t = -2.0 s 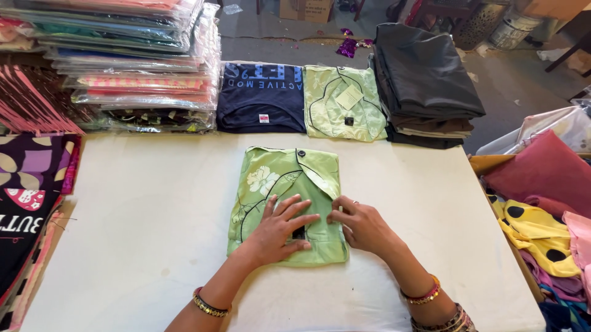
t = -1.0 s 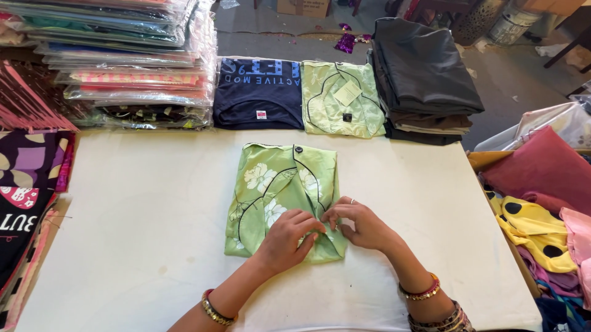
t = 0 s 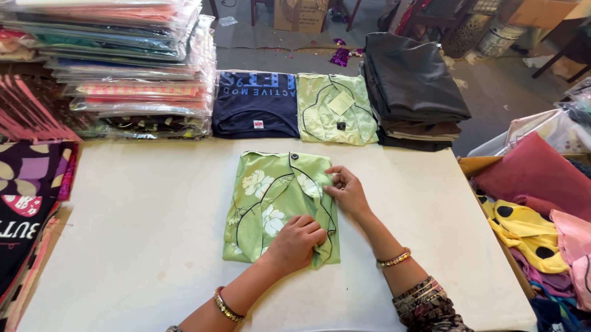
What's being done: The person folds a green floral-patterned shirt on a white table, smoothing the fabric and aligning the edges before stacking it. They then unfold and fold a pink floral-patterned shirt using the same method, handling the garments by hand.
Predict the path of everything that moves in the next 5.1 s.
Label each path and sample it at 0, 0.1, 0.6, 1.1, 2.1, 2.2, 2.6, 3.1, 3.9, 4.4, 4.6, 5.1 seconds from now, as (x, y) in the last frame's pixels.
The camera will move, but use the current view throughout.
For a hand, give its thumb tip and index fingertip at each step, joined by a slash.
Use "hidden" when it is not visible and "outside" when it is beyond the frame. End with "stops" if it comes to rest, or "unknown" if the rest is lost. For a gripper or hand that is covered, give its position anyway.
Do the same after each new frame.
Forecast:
green floral shirt: (282, 208) (281, 208) (282, 207) (289, 205) (287, 204) (289, 204) (291, 197) (287, 196) (283, 199) (288, 193) (285, 194) (281, 196)
left hand: (313, 244)/(316, 243) (311, 246)/(316, 244) (327, 267)/(323, 250) (258, 203)/(256, 196) (245, 161)/(232, 151) (254, 160)/(237, 155) (254, 152)/(244, 148) (246, 199)/(235, 168) (246, 225)/(253, 214) (239, 231)/(240, 202) (244, 220)/(236, 191) (241, 211)/(248, 197)
right hand: (324, 188)/(325, 172) (324, 189)/(326, 175) (323, 192)/(325, 168) (335, 204)/(336, 192) (330, 166)/(340, 153) (318, 167)/(331, 153) (321, 154)/(330, 146) (328, 207)/(328, 175) (325, 264)/(308, 222) (266, 228)/(264, 222) (262, 220)/(262, 213) (255, 222)/(255, 212)

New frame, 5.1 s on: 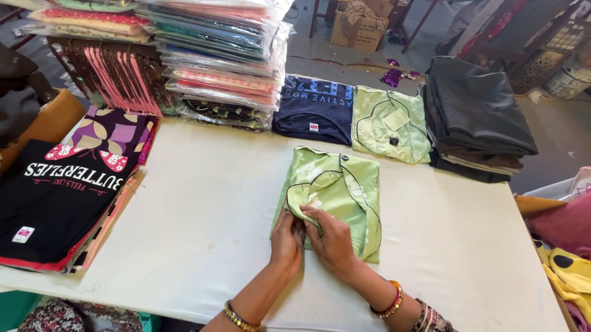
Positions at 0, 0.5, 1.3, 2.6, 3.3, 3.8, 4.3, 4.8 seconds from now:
left hand: (288, 210)/(296, 199) (276, 230)/(275, 213) (297, 159)/(297, 143) (301, 166)/(299, 151) (295, 164)/(304, 154) (320, 173)/(319, 151) (295, 240)/(306, 213) (283, 241)/(307, 220)
right hand: (305, 221)/(306, 212) (320, 224)/(319, 214) (369, 177)/(377, 164) (359, 183)/(369, 170) (359, 183)/(371, 161) (339, 190)/(347, 165) (352, 246)/(353, 216) (367, 253)/(355, 230)

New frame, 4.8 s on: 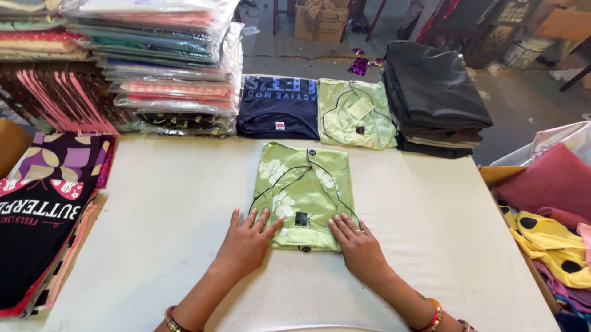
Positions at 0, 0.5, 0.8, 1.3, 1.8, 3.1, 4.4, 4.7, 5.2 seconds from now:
green floral shirt: (303, 196) (305, 197) (305, 196) (355, 171) (384, 39) (357, 102) (359, 106) (358, 107) (349, 108)
left hand: (261, 242)/(283, 217) (259, 242)/(275, 213) (284, 249)/(276, 219) (295, 168)/(297, 159) (337, 34)/(337, 28) (354, 150)/(353, 133) (374, 111)/(369, 94) (351, 94)/(343, 80) (380, 102)/(375, 88)
right hand: (347, 241)/(332, 220) (356, 231)/(341, 216) (355, 233)/(339, 220) (415, 165)/(404, 148) (433, 37)/(424, 26) (366, 136)/(368, 122) (349, 153)/(352, 127) stops

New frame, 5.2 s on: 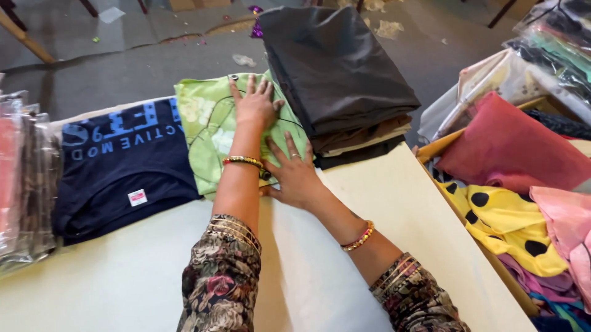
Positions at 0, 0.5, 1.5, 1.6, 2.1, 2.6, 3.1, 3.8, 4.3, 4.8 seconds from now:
green floral shirt: (236, 134) (254, 135) (202, 193) stops
pink floral shirt: (566, 226) (566, 226) (566, 226) (566, 226) outside (588, 262) (307, 268) (184, 276) (196, 270) (183, 294)
left hand: (284, 100)/(273, 79) (191, 77)/(169, 50) outside/(187, 302) outside/(188, 302) outside/(176, 308) outside/(175, 310) outside/(83, 314) outside outside/(88, 317) outside
right hand: (260, 193)/(258, 157) (258, 198)/(253, 157) (363, 255)/(355, 227) (414, 237)/(412, 224) outside (574, 278)/(586, 255) outside (265, 242)/(268, 209) (271, 233)/(278, 221) (315, 262)/(311, 248)

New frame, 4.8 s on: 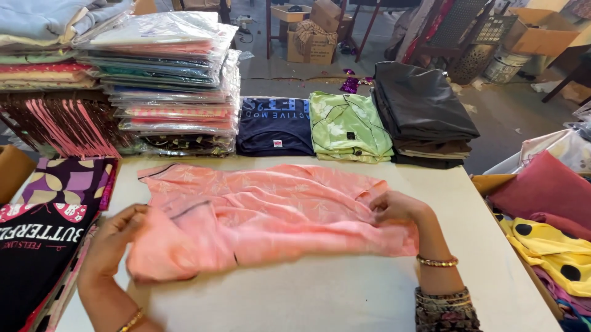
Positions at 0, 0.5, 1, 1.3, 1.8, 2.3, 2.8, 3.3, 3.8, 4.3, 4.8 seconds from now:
pink floral shirt: (277, 219) (274, 215) (289, 184) (286, 184) (294, 184) (298, 185) (297, 191) (293, 217) (293, 220) (292, 214) (294, 212)
left hand: (144, 215)/(152, 209) (179, 197)/(162, 183) (186, 139)/(181, 134) (209, 186)/(204, 177) (212, 204)/(211, 194) (228, 206)/(239, 191) (206, 252)/(202, 239) outside/(200, 311) (230, 232)/(237, 206) (232, 213)/(221, 189) (280, 240)/(286, 211)
right hand: (376, 221)/(373, 214) (355, 187)/(357, 176) (386, 144)/(386, 142) (361, 204)/(357, 184) (400, 198)/(397, 196) (414, 198)/(412, 197) (432, 243)/(430, 243) (443, 292)/(432, 285) (371, 180)/(378, 174) (395, 176)/(398, 174) (305, 254)/(295, 222)

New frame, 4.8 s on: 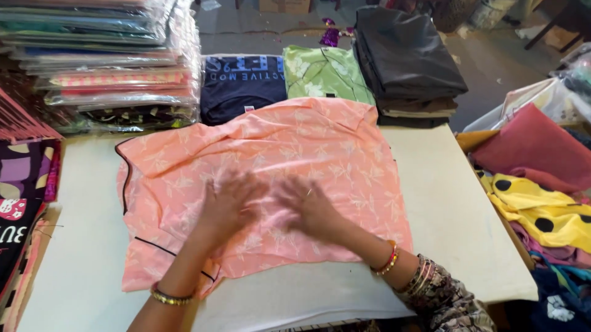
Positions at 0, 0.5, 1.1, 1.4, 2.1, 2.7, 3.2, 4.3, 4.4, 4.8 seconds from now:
pink floral shirt: (268, 189) (262, 194) (280, 193) (285, 192) (279, 191) (253, 197) (247, 197) (287, 190) (288, 189) (292, 185)
left hand: (258, 215)/(262, 184) (161, 281)/(155, 247) (122, 290)/(134, 268) (146, 202)/(130, 196) (125, 202)/(104, 193) (124, 238)/(97, 203) (118, 233)/(91, 206) (129, 258)/(96, 214) (139, 282)/(106, 232) (148, 325)/(146, 282)
right hand: (284, 228)/(272, 196) (401, 224)/(407, 191) (408, 253)/(398, 242) (400, 190)/(406, 169) (400, 184)/(404, 170) (402, 210)/(394, 188) (404, 211)/(404, 200) (413, 212)/(421, 197) (417, 208)/(423, 194) (421, 229)/(418, 218)

